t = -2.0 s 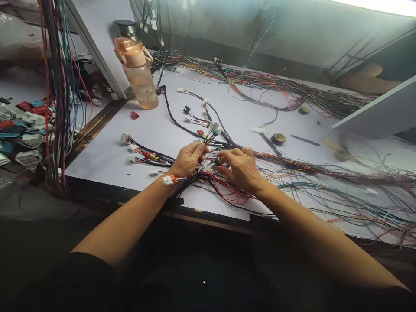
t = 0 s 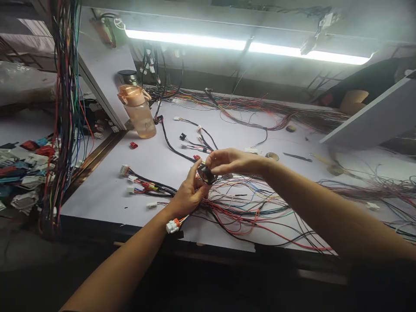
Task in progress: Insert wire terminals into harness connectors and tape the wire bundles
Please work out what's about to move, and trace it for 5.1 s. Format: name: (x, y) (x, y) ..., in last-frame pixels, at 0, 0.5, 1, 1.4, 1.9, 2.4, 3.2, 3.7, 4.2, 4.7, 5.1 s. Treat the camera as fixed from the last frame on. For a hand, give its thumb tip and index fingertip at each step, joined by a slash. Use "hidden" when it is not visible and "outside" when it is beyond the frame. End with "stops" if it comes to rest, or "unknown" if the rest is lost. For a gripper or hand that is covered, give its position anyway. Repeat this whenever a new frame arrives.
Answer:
black tape roll: (206, 174) (210, 185) (208, 180) (208, 179) (209, 177) (206, 173) (215, 196) (213, 199) (214, 203) (211, 197) (211, 198)
left hand: (211, 186)/(202, 161) (207, 181)/(206, 177) (200, 177)/(204, 177) (208, 189)/(210, 187) (210, 187)/(198, 184) (205, 180)/(193, 179) (212, 190)/(219, 187) (216, 192)/(219, 198) (218, 197)/(221, 195) (214, 187)/(218, 194) (212, 185)/(215, 192)
right hand: (213, 173)/(207, 171) (209, 200)/(208, 193) (214, 187)/(212, 188) (219, 187)/(207, 188) (201, 170)/(208, 175) (218, 155)/(215, 153) (216, 180)/(216, 174) (218, 202)/(216, 181) (221, 179)/(222, 191) (219, 187)/(217, 180) (221, 175)/(219, 182)

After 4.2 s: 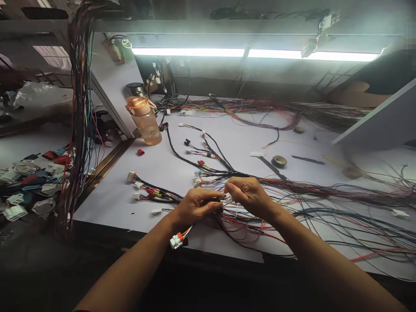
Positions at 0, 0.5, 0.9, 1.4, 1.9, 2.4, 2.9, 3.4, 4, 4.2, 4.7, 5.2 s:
multicolored wire harness: (216, 217) (217, 213) (218, 214) (219, 213) (218, 213) (213, 212) (210, 215) (209, 217) (204, 222) (203, 222) (206, 216) (210, 215)
black tape roll: (218, 210) (215, 204) (215, 204) (215, 204) (220, 198) (209, 189) (208, 182) (200, 189) (188, 198) (189, 198) (211, 190) (201, 182)
left hand: (222, 203)/(225, 201) (218, 193)/(222, 200) (216, 191)/(219, 198) (216, 192)/(219, 198) (224, 195)/(223, 188) (217, 179)/(217, 183) (212, 180)/(213, 175) (210, 187)/(208, 186) (210, 176)/(204, 181) (208, 177)/(203, 183) (203, 182)/(201, 185) (205, 189)/(204, 190)
right hand: (224, 185)/(226, 197) (222, 193)/(221, 186) (224, 181)/(223, 189) (225, 180)/(222, 180) (225, 177)/(220, 175) (215, 190)/(216, 186) (211, 185)/(212, 191) (197, 181)/(198, 178) (198, 213)/(192, 204) (197, 206)/(196, 206) (213, 198)/(216, 196) (203, 188)/(199, 188)

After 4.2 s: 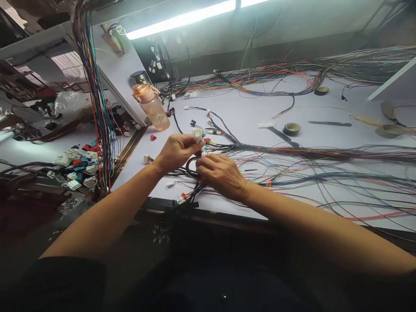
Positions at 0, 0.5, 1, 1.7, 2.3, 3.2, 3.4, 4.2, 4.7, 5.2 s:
multicolored wire harness: (205, 184) (208, 179) (210, 177) (210, 179) (212, 183) (212, 183) (213, 182) (213, 177) (212, 177) (211, 182)
black tape roll: (193, 166) (212, 159) (204, 154) (197, 162) (201, 176) (217, 170) (220, 166) (206, 169) (196, 170) (202, 172)
left hand: (207, 145)/(204, 152) (202, 149)/(202, 153) (205, 155)/(204, 157) (202, 148)/(201, 150) (207, 146)/(203, 151) (211, 165)/(210, 166) (209, 164)/(209, 164) (209, 163)/(207, 163) (208, 158)/(205, 159) (206, 155)/(205, 158)
right hand: (200, 172)/(201, 173) (215, 165)/(217, 164) (207, 159)/(203, 160) (201, 169)/(202, 168) (205, 172)/(202, 160) (214, 167)/(213, 165) (217, 164)/(215, 165) (205, 162)/(203, 160) (208, 169)/(205, 160) (208, 170)/(200, 169)

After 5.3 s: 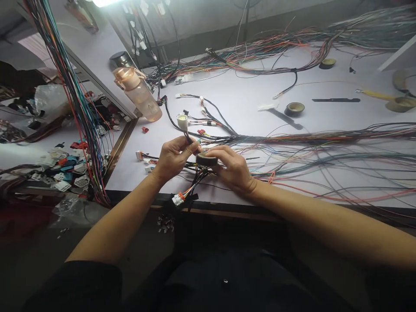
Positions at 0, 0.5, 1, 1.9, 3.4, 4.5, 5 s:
multicolored wire harness: (208, 172) (209, 168) (208, 166) (207, 166) (198, 174) (205, 165) (206, 166)
black tape roll: (207, 159) (208, 149) (204, 147) hidden (191, 165) hidden hidden
left hand: (199, 145)/(200, 148) (198, 150)/(201, 150) (197, 147)/(198, 148) (201, 148)/(197, 151) (193, 137)/(190, 147) (199, 164)/(200, 158) (203, 157)/(198, 156)
right hand: (211, 161)/(204, 157) (213, 143)/(206, 143) (207, 151)/(200, 148) (203, 157)/(195, 155) (194, 177)/(200, 171) (198, 154)/(196, 157) (205, 161)/(202, 159)

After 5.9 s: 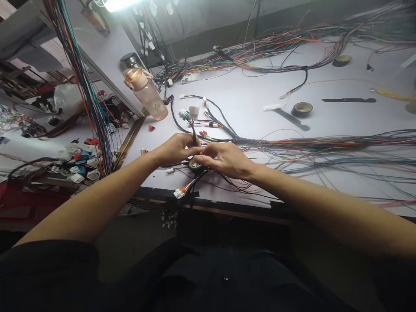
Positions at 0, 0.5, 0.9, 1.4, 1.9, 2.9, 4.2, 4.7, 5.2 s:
multicolored wire harness: (208, 169) (206, 168) (206, 166) (204, 163) (206, 169) (210, 168) (207, 151) (210, 138) (208, 138)
black tape roll: (195, 163) (205, 161) hidden hidden hidden (243, 108) stops
left hand: (204, 150)/(201, 153) (201, 148)/(201, 152) (197, 152)/(199, 155) (193, 154)/(195, 156) (195, 154)/(196, 153) (166, 216)/(170, 215) (169, 152)/(170, 148) unknown
right hand: (195, 158)/(204, 158) (201, 161)/(200, 157) (204, 159)/(204, 159) (201, 156)/(205, 158) (233, 102)/(237, 95) (202, 184)/(194, 162) (193, 174)/(191, 170) (189, 195)/(186, 189) (186, 195)/(175, 185)

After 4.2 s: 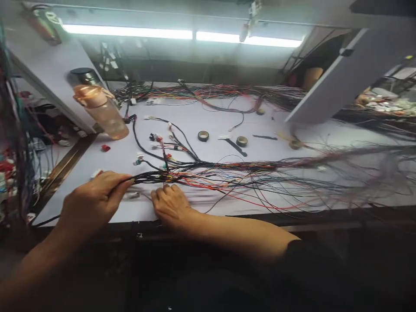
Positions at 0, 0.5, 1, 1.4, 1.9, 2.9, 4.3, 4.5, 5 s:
multicolored wire harness: (172, 177) (175, 165) (173, 165) (171, 169) (173, 166) (170, 180) (164, 186) stops
right hand: (157, 202)/(154, 197) (152, 227)/(149, 220) (148, 228)/(135, 218) (166, 228)/(147, 225) (206, 234)/(197, 231) (190, 223)/(183, 220) (135, 218)/(125, 201) (158, 224)/(149, 215) (170, 197)/(161, 185)

